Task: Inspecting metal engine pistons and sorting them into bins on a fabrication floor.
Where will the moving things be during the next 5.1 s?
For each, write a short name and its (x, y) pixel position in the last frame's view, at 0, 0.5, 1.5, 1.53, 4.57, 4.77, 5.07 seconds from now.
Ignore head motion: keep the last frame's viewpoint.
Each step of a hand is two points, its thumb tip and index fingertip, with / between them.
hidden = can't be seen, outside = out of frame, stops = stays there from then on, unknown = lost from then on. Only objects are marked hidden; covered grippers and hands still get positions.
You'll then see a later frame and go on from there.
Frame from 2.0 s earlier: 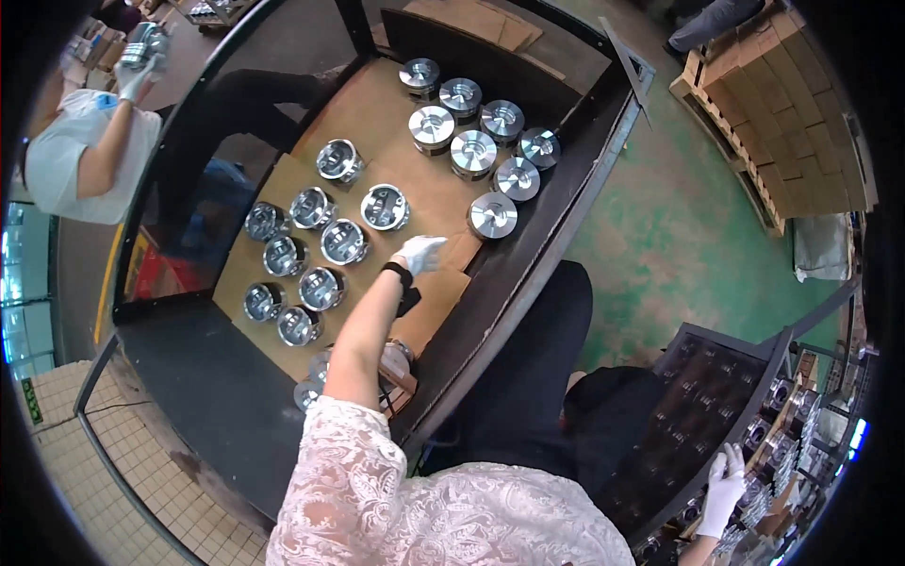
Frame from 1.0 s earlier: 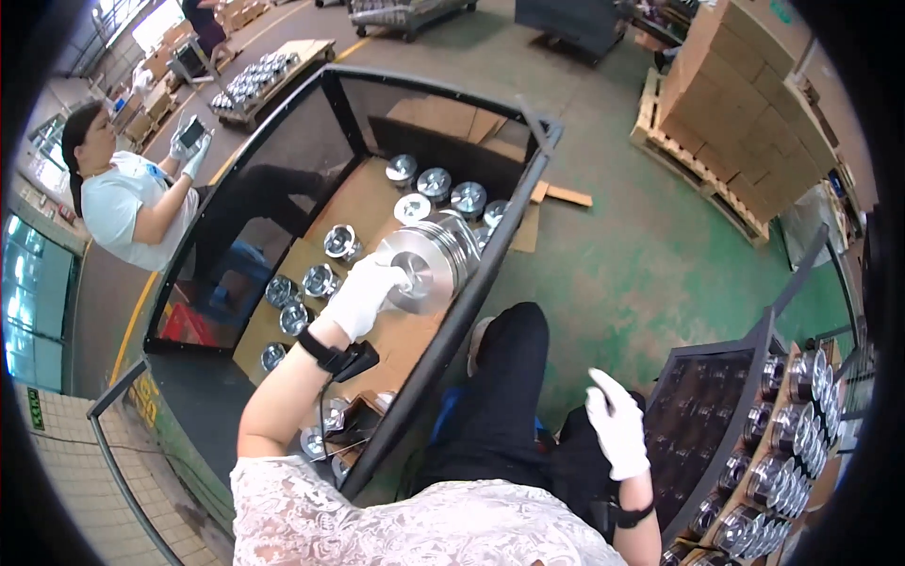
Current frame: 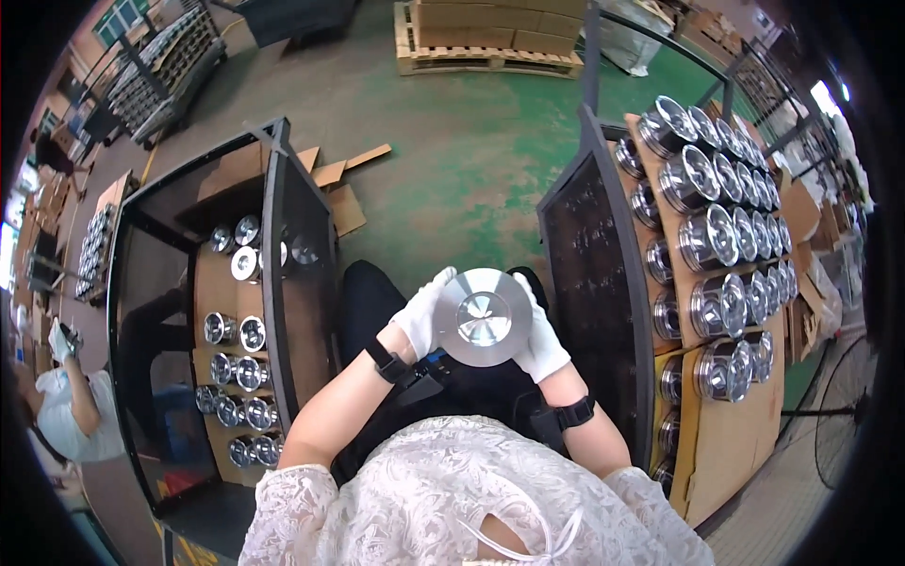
shiny metal piston: (484, 317) (496, 262) (513, 307) (518, 312) hidden hidden hidden
shiny metal piston: hidden hidden hidden hidden (290, 275) (256, 306) (206, 302)
left hand: (449, 267)/(468, 276) (433, 210)/(455, 221) (514, 354)/(460, 243) (513, 361)/(466, 248) (316, 288)/(313, 276) (272, 317)/(271, 308) (236, 314)/(236, 303)
right hand: (522, 285)/(492, 274) (513, 275)/(470, 256) (553, 261)/(517, 247) (551, 260)/(516, 248) (557, 320)/(559, 311) (504, 305)/(502, 295) (399, 291)/(390, 278)

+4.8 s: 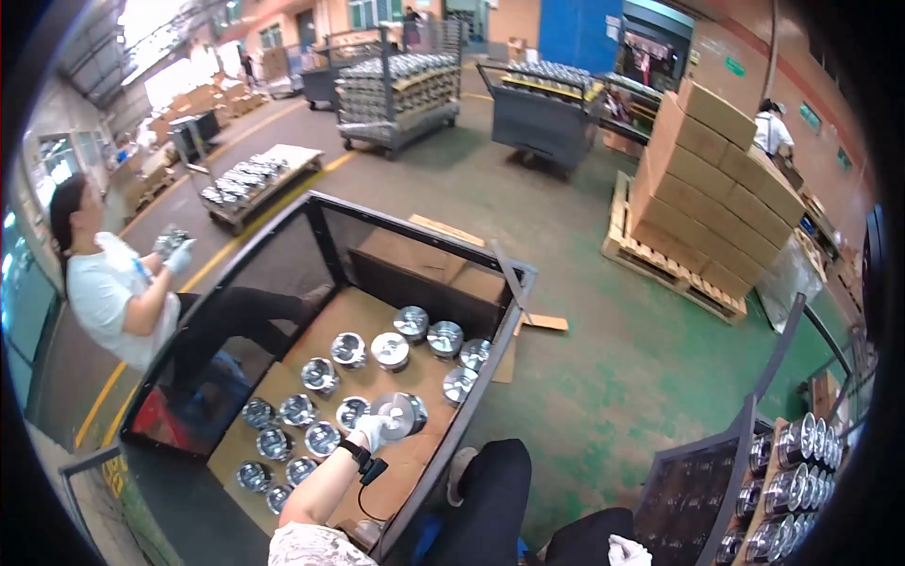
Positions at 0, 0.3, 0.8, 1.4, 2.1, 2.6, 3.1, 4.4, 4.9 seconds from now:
shiny metal piston: (399, 415) (444, 433) (602, 565) (606, 555) (654, 532) (624, 540) outside hidden hidden
left hand: (392, 419)/(394, 408) (408, 445)/(412, 433) outside/(604, 560) (605, 521)/(618, 524) (627, 534)/(639, 504) (610, 511)/(632, 510) outside/(694, 552) (628, 445)/(617, 428) (385, 391)/(435, 365)
right hand: (616, 548)/(616, 537) (572, 519)/(563, 497) (655, 540)/(619, 529) (663, 559)/(632, 538) (649, 543)/(684, 512) outside/(682, 546) (693, 553)/(682, 541) unknown

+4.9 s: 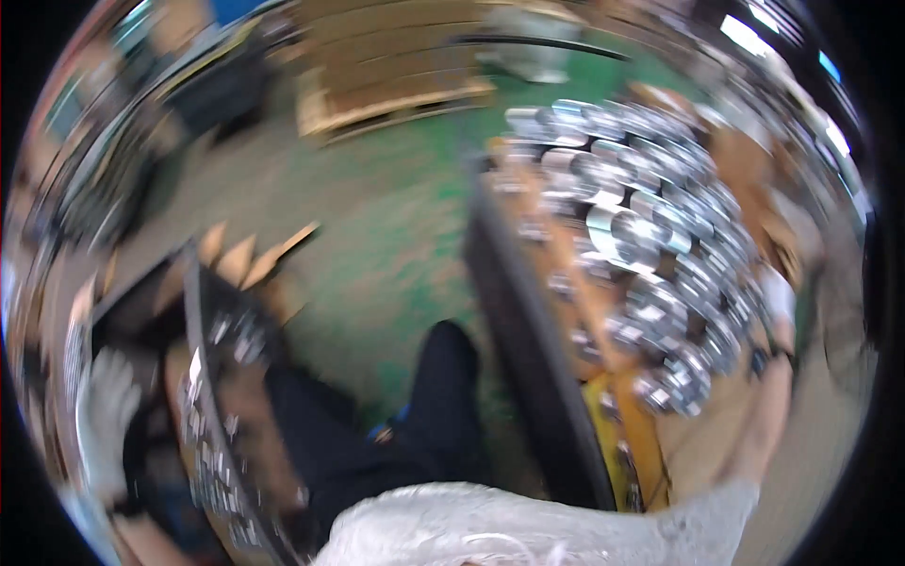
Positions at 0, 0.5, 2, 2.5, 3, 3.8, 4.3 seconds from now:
shiny metal piston: hidden (238, 346) (213, 369) (425, 378) (402, 365) (382, 351) (373, 360)
left hand: (84, 376)/(105, 349) (193, 389)/(197, 394) (196, 393)/(205, 378) (357, 360)/(381, 367) (352, 310)/(377, 325) (343, 355)/(353, 319) (359, 372)/(327, 316)

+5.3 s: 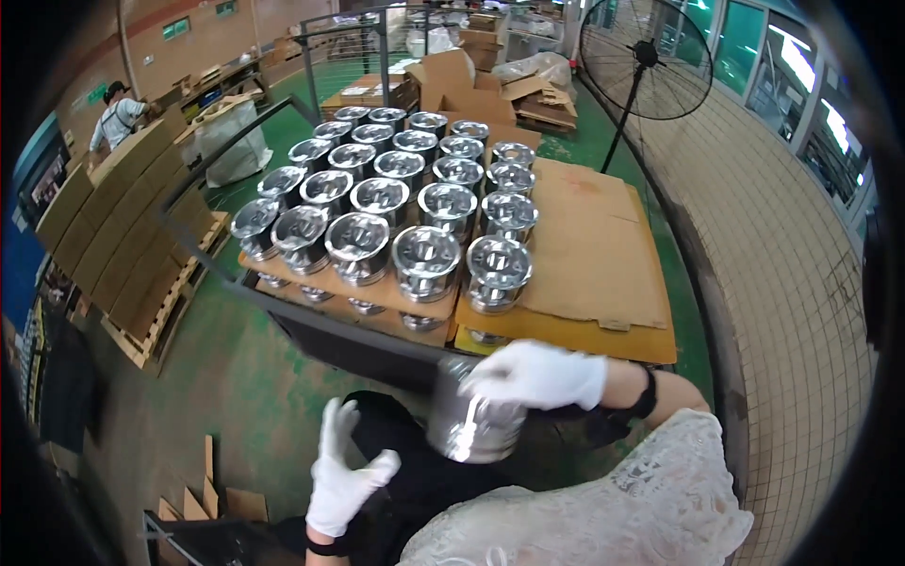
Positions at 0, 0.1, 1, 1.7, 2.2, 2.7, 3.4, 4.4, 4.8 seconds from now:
shiny metal piston: (477, 410) (526, 348) (510, 137) (501, 142) hidden hidden hidden hidden hidden
shiny metal piston: outside outside outside outside outside outside outside (239, 538) (262, 518)
left hand: (391, 459)/(334, 403) (339, 444)/(305, 412) (262, 515)/(255, 514) (280, 549)/(271, 549) outside outside outside (244, 551)/(218, 545) (226, 502)/(257, 516)
right hand: (476, 393)/(461, 390) (523, 305)/(517, 313) (500, 138)/(502, 135) (489, 146)/(490, 141) (344, 171)/(331, 169) (266, 343)/(256, 321) (351, 436)/(362, 422) (241, 480)/(231, 502) (271, 466)/(270, 485)

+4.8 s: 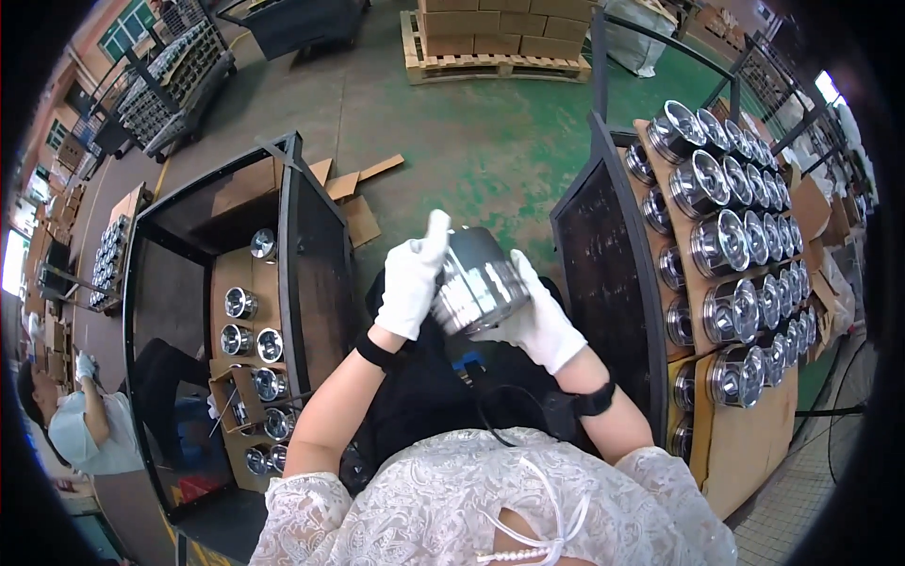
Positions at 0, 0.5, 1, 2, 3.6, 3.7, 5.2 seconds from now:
shiny metal piston: (475, 282) (448, 269) (489, 274) (519, 272) (617, 406) (617, 411) (747, 436)
left hand: (449, 226)/(444, 265) (424, 256)/(443, 252) (426, 230)/(463, 233) (492, 265)/(505, 247) (586, 429)/(607, 334) (584, 434)/(612, 343) (527, 335)/(533, 312)
right hand: (517, 259)/(480, 262) (572, 286)/(555, 263) (528, 317)/(508, 287) (547, 293)/(594, 235) (583, 420)/(585, 400) (590, 426)/(592, 406) (743, 386)/(757, 365)

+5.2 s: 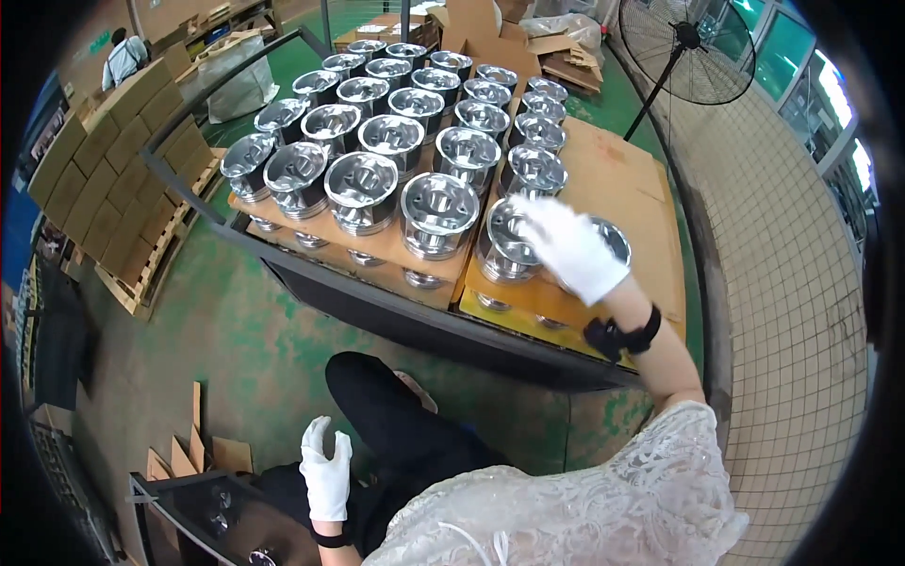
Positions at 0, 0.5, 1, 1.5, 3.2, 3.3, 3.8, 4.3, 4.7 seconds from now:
left hand: (341, 438)/(325, 421) (339, 434)/(324, 419) (337, 424)/(322, 412) (329, 425)/(316, 418) (263, 527)/(257, 526) (248, 560)/(245, 558) outside (336, 527)/(342, 525) (424, 553)/(420, 550)
right hand: (531, 237)/(518, 208) (529, 194)/(523, 186) (534, 150)/(529, 143) (543, 111)/(541, 110) (327, 146)/(323, 134) (268, 183)/(262, 168) (216, 426)/(215, 409) (302, 411)/(300, 407) (324, 416)/(317, 418)

